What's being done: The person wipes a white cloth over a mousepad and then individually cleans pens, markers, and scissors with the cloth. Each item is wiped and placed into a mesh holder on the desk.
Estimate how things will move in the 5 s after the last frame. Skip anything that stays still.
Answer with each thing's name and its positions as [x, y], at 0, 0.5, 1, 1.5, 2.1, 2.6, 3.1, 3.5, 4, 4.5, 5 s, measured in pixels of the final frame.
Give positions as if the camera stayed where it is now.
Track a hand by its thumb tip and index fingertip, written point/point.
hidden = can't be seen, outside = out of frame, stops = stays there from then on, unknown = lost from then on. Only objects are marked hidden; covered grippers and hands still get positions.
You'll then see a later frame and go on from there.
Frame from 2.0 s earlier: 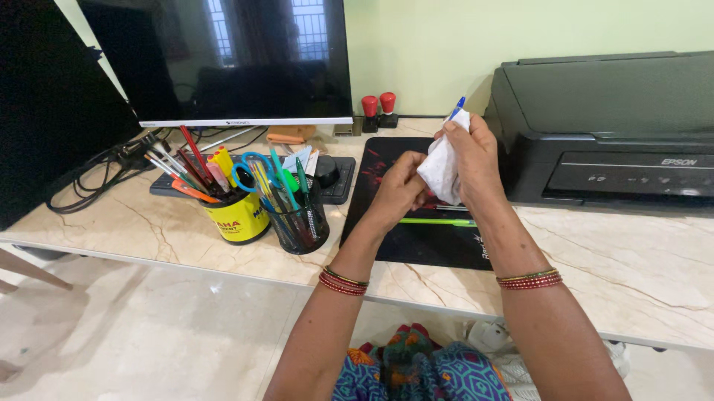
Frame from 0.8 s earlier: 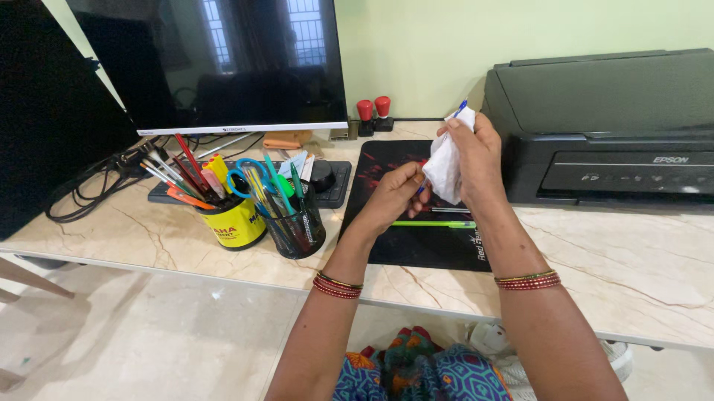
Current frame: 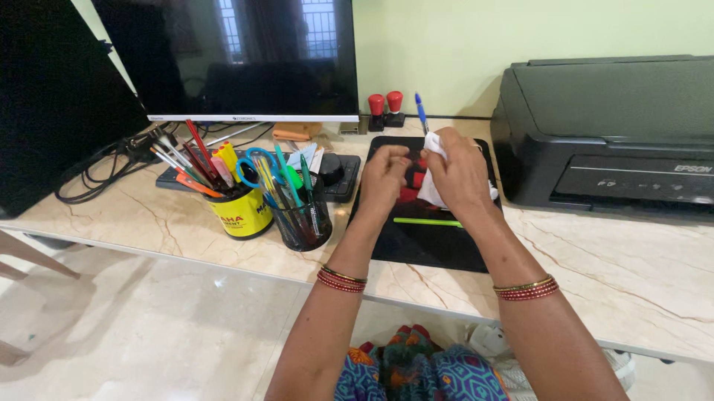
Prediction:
white cloth: [433, 178] [425, 185] [418, 187] [420, 197] [433, 191] [462, 196] [464, 197] [463, 196] [464, 197] [469, 193] [477, 179]
blue-capped ballpoint pen: [427, 134] [412, 160] [406, 157] [397, 155] [375, 148] [290, 165] [291, 198] [297, 205] [302, 206] [302, 206] hidden
lime green pen: [432, 222] [432, 222] [432, 222] [432, 222] [432, 222] [432, 222] [432, 222] [432, 222] [432, 222] [432, 222] [444, 232]
left hand: [409, 157]/[411, 151] [406, 154]/[408, 151] [400, 147]/[403, 144] [393, 141]/[396, 137] [356, 127]/[357, 114] [277, 132]/[265, 106] [277, 165]/[275, 160] [284, 175]/[285, 169] [272, 169]/[271, 151] [283, 182]/[277, 161] [416, 234]/[425, 224]
right hand: [426, 154]/[436, 143] [418, 170]/[420, 160] [414, 172]/[418, 162] [413, 176]/[419, 164] [420, 174]/[424, 164] [422, 182]/[425, 172] [424, 180]/[424, 172] [424, 182]/[424, 172] [424, 187]/[425, 172] [428, 180]/[430, 168] [439, 161]/[444, 145]

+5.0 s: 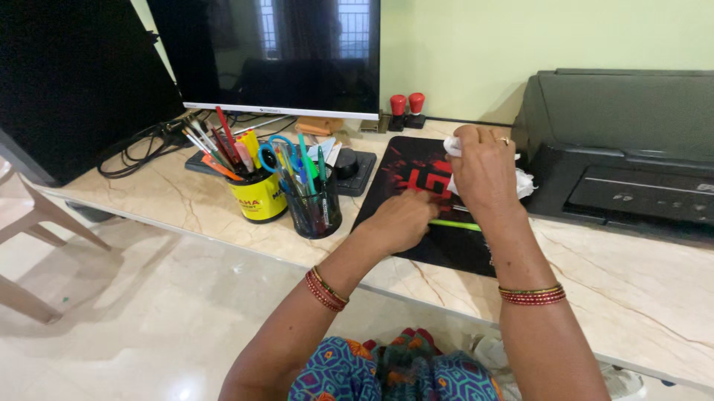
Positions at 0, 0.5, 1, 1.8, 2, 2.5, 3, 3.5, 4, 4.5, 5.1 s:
white cloth: [489, 174] [471, 148] [466, 141] [473, 146] [473, 146] [473, 146] [470, 148] [446, 149] [500, 180] [507, 180] [507, 176]
lime green pen: [452, 224] [418, 150] [476, 135] [480, 137] [480, 137] [481, 137] [481, 133] [445, 142] [436, 152] [436, 149] [433, 143]
left hand: [424, 224]/[435, 215] [390, 176]/[390, 169] [442, 164]/[452, 153] [452, 164]/[455, 160] [452, 165]/[459, 164] [452, 157]/[455, 165] [452, 162]/[455, 165] [422, 141]/[416, 131] [417, 134]/[417, 123] [415, 136]/[420, 117] [419, 132]/[420, 125]
right hand: [452, 154]/[458, 138] [469, 125]/[487, 110] [490, 114]/[484, 100] [474, 120]/[481, 108] [473, 122]/[478, 112] [473, 121]/[480, 111] [466, 125]/[475, 115] [443, 157]/[446, 137] [438, 161]/[438, 144] [446, 158]/[445, 145] [446, 161]/[442, 140]

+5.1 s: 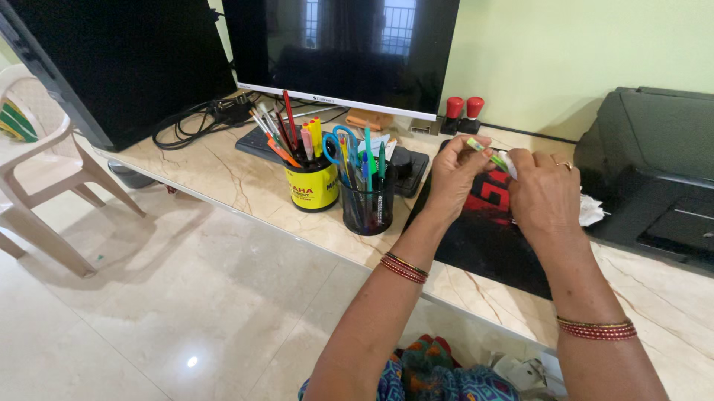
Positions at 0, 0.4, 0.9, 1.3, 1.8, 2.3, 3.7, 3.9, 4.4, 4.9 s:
white cloth: [585, 208] [585, 210] [584, 211] [582, 210] [585, 216] [588, 218] [625, 223] [622, 220] [518, 193] [511, 190]
lime green pen: [498, 162] [496, 157] [497, 159] [498, 164] [485, 157] [401, 142] [369, 182] stops
thin silver pen: hidden hidden hidden hidden hidden hidden [542, 239] [528, 217] [528, 188] [528, 155]
left hand: [489, 149]/[490, 141] [482, 145]/[483, 131] [483, 148]/[484, 135] [498, 154]/[486, 151] [474, 137]/[464, 132] [402, 116]/[403, 82] [530, 236]/[539, 227] [509, 211]/[511, 210] [505, 183]/[510, 170] [505, 164]/[506, 154]
right hand: [515, 182]/[515, 161] [514, 180]/[519, 163] [512, 179]/[517, 161] [509, 184]/[514, 159] [514, 184]/[516, 168] [519, 188]/[517, 180] [545, 180]/[561, 159] [546, 178]/[560, 156] [520, 166]/[521, 165] [515, 160]/[517, 154]

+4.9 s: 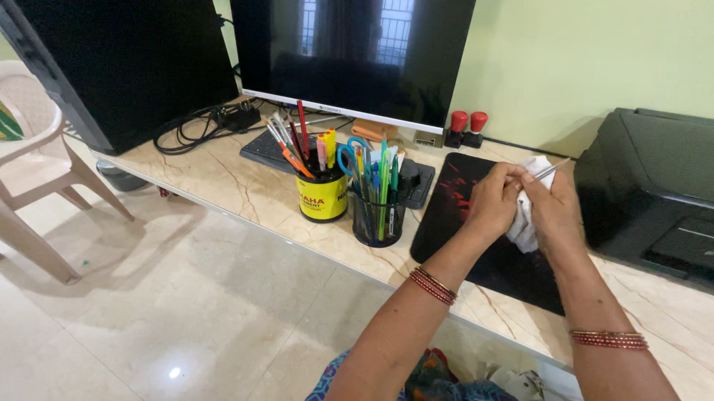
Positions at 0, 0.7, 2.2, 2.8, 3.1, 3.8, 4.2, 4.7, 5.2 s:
white cloth: [528, 206] [539, 200] [520, 214] [520, 234] [515, 238] [542, 252] stops
thin silver pen: [544, 172] [534, 180] [481, 179] hidden hidden hidden hidden hidden hidden
black mesh pen holder: [379, 217] [379, 217] [379, 217] [379, 217] [379, 217] [379, 228] [377, 229] [415, 206] [534, 129]
left hand: [519, 179]/[520, 170] [516, 184]/[513, 175] [477, 167]/[467, 164] [407, 170]/[400, 162] [387, 180]/[383, 159] [368, 246]/[350, 217] [369, 250]/[349, 219] [401, 228]/[389, 191] [503, 187]/[493, 174]
right hand: [529, 176]/[531, 170] [544, 176]/[555, 168] [509, 190]/[512, 192] [491, 212]/[501, 207] [487, 219]/[497, 208] [396, 225]/[430, 165] [367, 232]/[410, 161] [406, 203]/[460, 132] [522, 114]/[607, 56]

